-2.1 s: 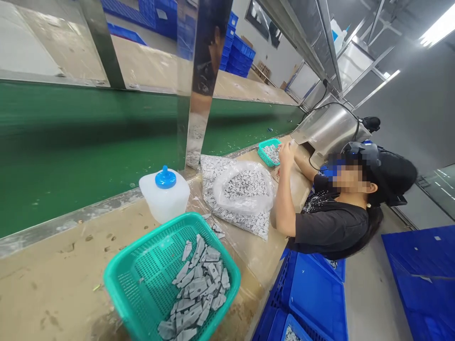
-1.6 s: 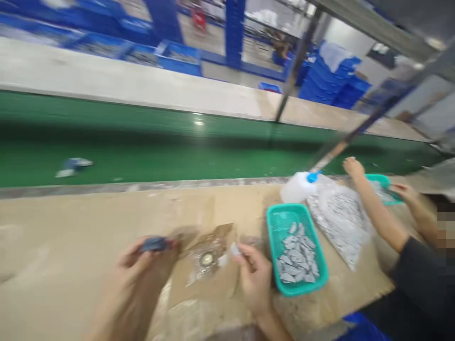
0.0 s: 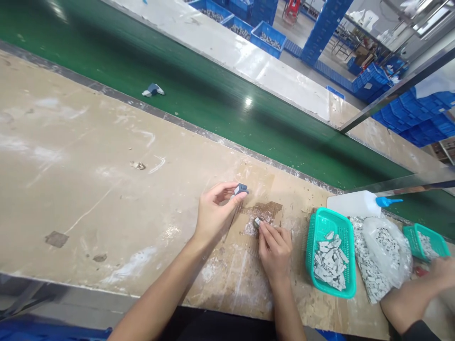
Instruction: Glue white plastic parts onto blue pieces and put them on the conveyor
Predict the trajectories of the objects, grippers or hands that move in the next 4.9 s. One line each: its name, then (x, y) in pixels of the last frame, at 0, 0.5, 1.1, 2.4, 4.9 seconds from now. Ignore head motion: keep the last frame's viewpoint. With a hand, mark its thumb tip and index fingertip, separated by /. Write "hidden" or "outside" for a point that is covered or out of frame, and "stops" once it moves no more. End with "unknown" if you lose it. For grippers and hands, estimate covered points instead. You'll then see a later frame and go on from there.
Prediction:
blue plastic piece: (241, 189) (254, 220) (254, 231) (241, 209) hidden
small white plastic part: (257, 222) (267, 224) (258, 229) (243, 202) hidden
left hand: (247, 194)/(241, 187) (270, 229)/(265, 220) (279, 245)/(271, 232) (260, 214)/(258, 207) unknown
right hand: (263, 231)/(258, 224) (285, 234)/(282, 227) (283, 243)/(283, 235) (314, 262)/(305, 251) (320, 232)/(322, 220)

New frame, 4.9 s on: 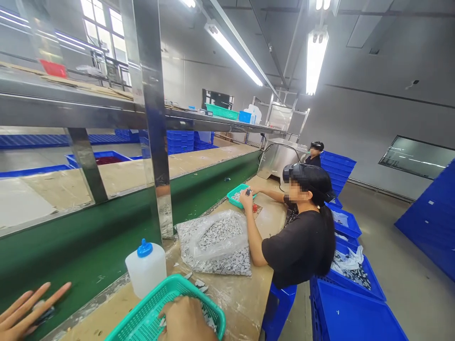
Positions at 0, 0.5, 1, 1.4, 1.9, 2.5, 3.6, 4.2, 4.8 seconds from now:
small white plastic part: hidden (158, 315) outside outside outside outside outside outside outside
right hand: outside/(157, 322) (156, 327)/(142, 321) outside outside unknown

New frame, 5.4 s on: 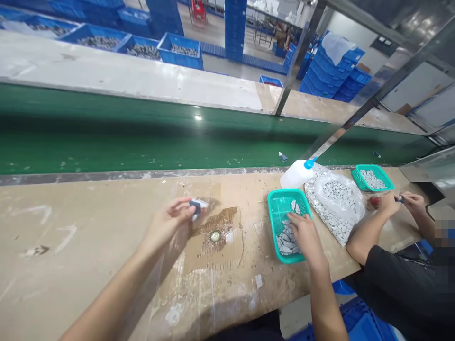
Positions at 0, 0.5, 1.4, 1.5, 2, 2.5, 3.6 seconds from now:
blue plastic piece: (196, 207) (182, 188) (159, 157) stops
blue plastic piece: (283, 156) (283, 156) (240, 165) (215, 177) (144, 228) (132, 237) (160, 268)
small white plastic part: (203, 204) (189, 186) (165, 156) stops
small white plastic part: hidden hidden hidden (252, 261) (195, 249) (178, 257) (176, 261)
left hand: (200, 206)/(193, 199) (201, 156)/(196, 154) (245, 168)/(237, 166) (225, 178)/(219, 175) (177, 221)/(182, 207) (168, 224)/(178, 215) (216, 255)/(216, 244)

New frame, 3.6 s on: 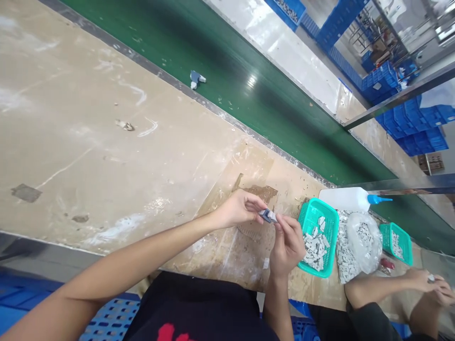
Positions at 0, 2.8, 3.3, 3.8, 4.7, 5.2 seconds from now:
blue plastic piece: (265, 215) hidden (290, 80) stops
blue plastic piece: (449, 235) (449, 235) (449, 235) (449, 235) (344, 171) (266, 171)
small white plastic part: (272, 216) hidden (294, 85) stops
small white plastic part: hidden hidden hidden (324, 228) (325, 258) (271, 218)
right hand: (279, 224)/(275, 217) (300, 236)/(301, 232) (322, 231)/(315, 224) (334, 233)/(326, 217) (324, 260)/(317, 246) (276, 221)/(273, 209)

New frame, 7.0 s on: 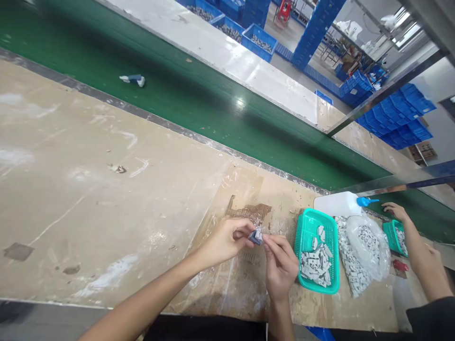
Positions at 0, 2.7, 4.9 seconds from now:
left hand: (251, 244)/(255, 239) outside/(450, 258) unknown
right hand: (268, 246)/(263, 238) outside (380, 306)/(378, 294)

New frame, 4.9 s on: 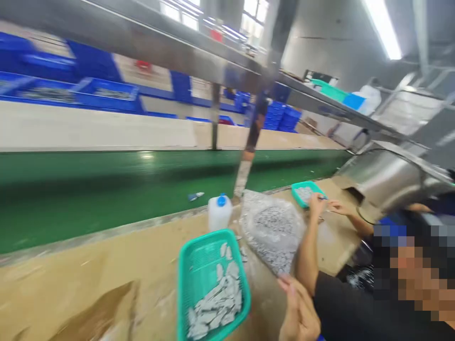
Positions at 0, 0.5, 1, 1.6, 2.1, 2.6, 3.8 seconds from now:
blue plastic piece: (194, 196) (194, 196) (156, 228) (83, 288) (110, 291) (97, 287) (138, 280)
small white plastic part: hidden hidden hidden (167, 312) outside outside outside
right hand: (280, 299)/(282, 282) (210, 299)/(213, 282) (207, 310)/(212, 306) (155, 326)/(169, 303) outside outside outside

